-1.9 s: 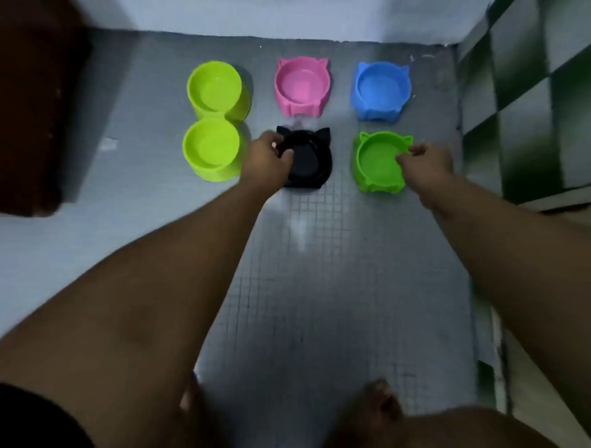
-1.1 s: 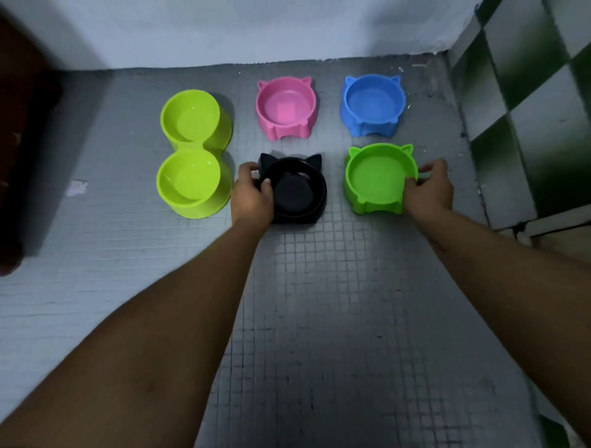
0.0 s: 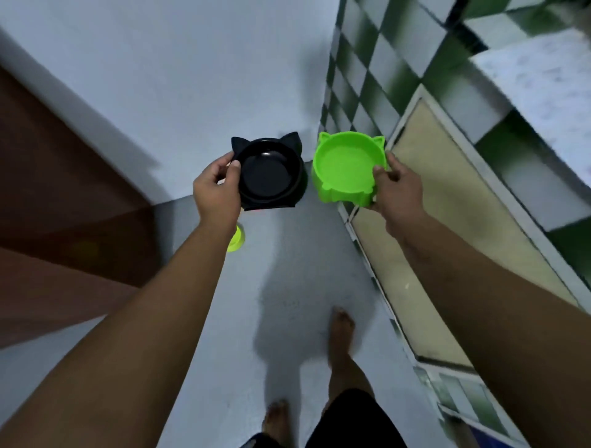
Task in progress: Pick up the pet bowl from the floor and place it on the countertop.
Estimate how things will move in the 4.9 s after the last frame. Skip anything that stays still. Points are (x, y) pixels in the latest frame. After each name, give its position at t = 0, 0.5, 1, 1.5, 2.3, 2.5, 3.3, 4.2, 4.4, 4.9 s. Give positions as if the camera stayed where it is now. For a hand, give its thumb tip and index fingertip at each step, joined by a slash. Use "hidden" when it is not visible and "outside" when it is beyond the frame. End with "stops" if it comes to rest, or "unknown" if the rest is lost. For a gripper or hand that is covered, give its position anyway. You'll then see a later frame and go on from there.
black cat-shaped pet bowl: (269, 172) (417, 277) outside outside outside outside outside outside outside hidden
green cat-shaped pet bowl: (349, 167) (574, 326) outside hidden hidden outside outside hidden hidden hidden
left hand: (236, 163)/(236, 155) (371, 242)/(370, 228) outside outside outside outside outside outside outside outside
right hand: (373, 165)/(382, 145) outside unknown

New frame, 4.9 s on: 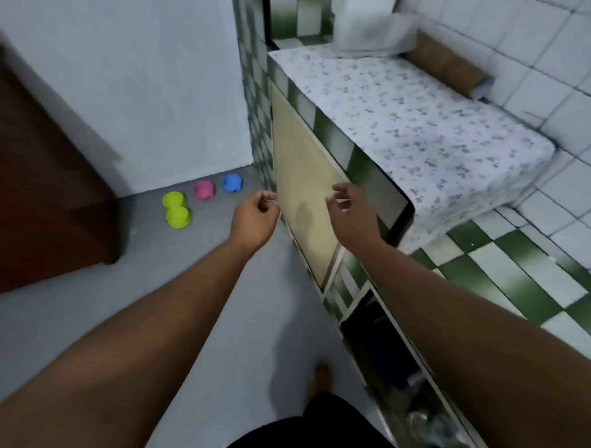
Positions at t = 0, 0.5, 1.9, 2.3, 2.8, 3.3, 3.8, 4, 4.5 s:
pink cat-shaped pet bowl: (204, 189) (204, 189) (204, 189) (204, 189) (203, 190) (204, 188) (188, 165) (181, 151) (164, 133)
blue cat-shaped pet bowl: (232, 183) (232, 183) (232, 183) (233, 184) (235, 184) (231, 184) (221, 158) (216, 142) (221, 129)
left hand: (273, 205)/(277, 201) (185, 167)/(185, 165) (196, 189)/(192, 188) (198, 191)/(194, 192) (196, 191)/(193, 190) (196, 187)/(193, 185) (178, 166)/(176, 163) (168, 151)/(165, 148) (147, 134)/(146, 128)
right hand: (329, 196)/(332, 189) (241, 143)/(242, 140) (234, 178)/(239, 178) (237, 181)/(243, 176) (240, 183)/(241, 177) (236, 183)/(237, 176) (226, 157)/(230, 152) (222, 141)/(226, 136) (229, 130)/(236, 122)

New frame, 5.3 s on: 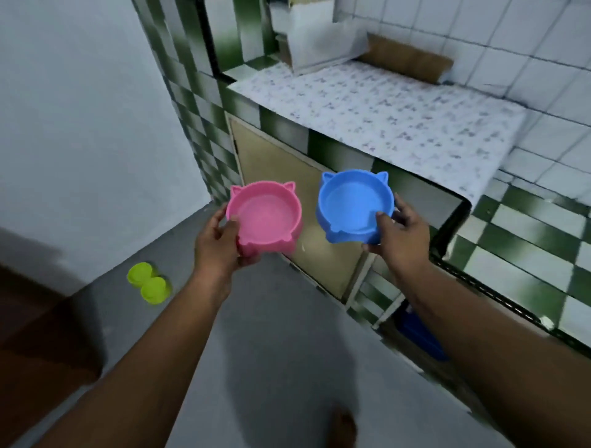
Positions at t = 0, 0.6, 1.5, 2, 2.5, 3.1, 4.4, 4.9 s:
pink cat-shaped pet bowl: (265, 216) outside outside outside outside outside outside hidden
blue cat-shaped pet bowl: (356, 205) outside outside outside outside outside hidden hidden
left hand: (234, 218)/(229, 205) (535, 261)/(523, 244) outside outside outside outside (449, 283)/(444, 279) (245, 286)/(245, 285)
right hand: (378, 212)/(388, 198) outside outside outside outside outside (493, 292)/(489, 277) (300, 250)/(300, 243)

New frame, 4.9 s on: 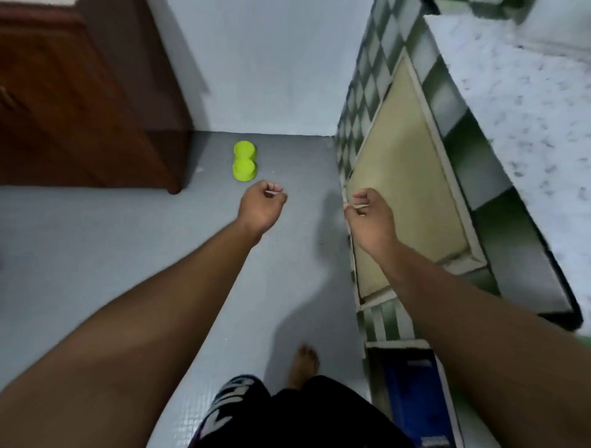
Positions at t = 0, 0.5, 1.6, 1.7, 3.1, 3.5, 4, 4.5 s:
lime double pet bowl: (244, 161) (244, 161) (244, 161) (244, 161) (238, 107) (256, 99) (296, 104) (370, 184)
left hand: (282, 197)/(281, 195) (230, 124)/(228, 127) (238, 161)/(233, 167) (239, 167)/(233, 172) (204, 108)/(205, 107) (212, 85)/(216, 87) (238, 84)/(247, 83) (309, 137)/(318, 137)
right hand: (347, 206)/(353, 201) (273, 110)/(278, 108) (249, 143)/(250, 140) (248, 144)/(250, 141) (260, 93)/(262, 99) (292, 96)/(294, 97) (351, 99)/(352, 102) (452, 212)/(451, 211)

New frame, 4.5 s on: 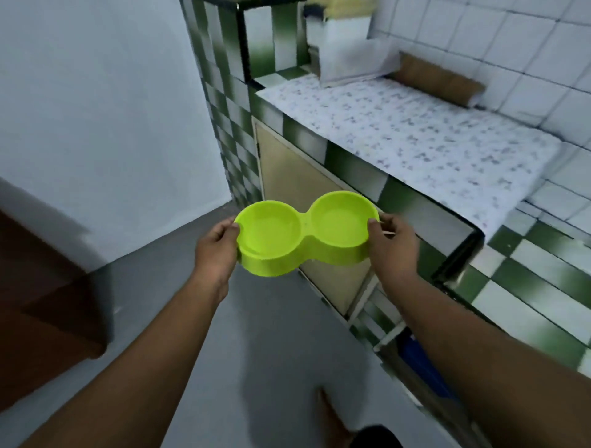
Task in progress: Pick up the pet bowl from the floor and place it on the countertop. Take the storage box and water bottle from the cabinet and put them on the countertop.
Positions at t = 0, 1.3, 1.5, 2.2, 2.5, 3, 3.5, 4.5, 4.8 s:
lime double pet bowl: (307, 232) outside outside outside outside outside stops
left hand: (236, 225)/(242, 221) outside outside outside outside outside outside (492, 435)/(496, 437) (438, 373)/(440, 372)
right hand: (374, 218)/(373, 217) outside outside outside outside outside outside outside (476, 410)/(478, 410)

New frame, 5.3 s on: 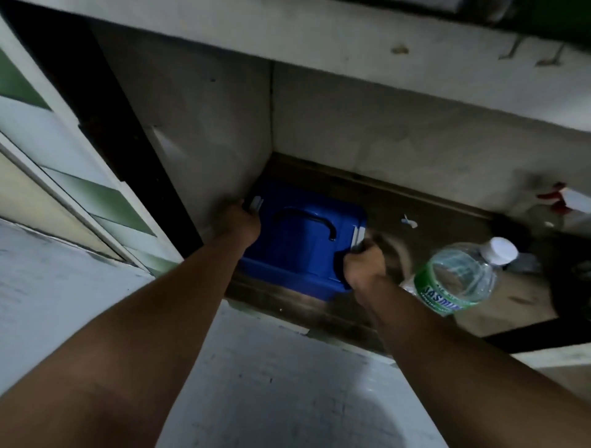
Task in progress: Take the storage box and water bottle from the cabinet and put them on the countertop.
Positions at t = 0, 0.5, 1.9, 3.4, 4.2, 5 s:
blue storage box with handle: (301, 238) (301, 252) hidden hidden hidden hidden
left hand: (254, 204)/(249, 209) (242, 234)/(245, 231) unknown
right hand: (351, 263)/(352, 249) (349, 266)/(351, 264) unknown

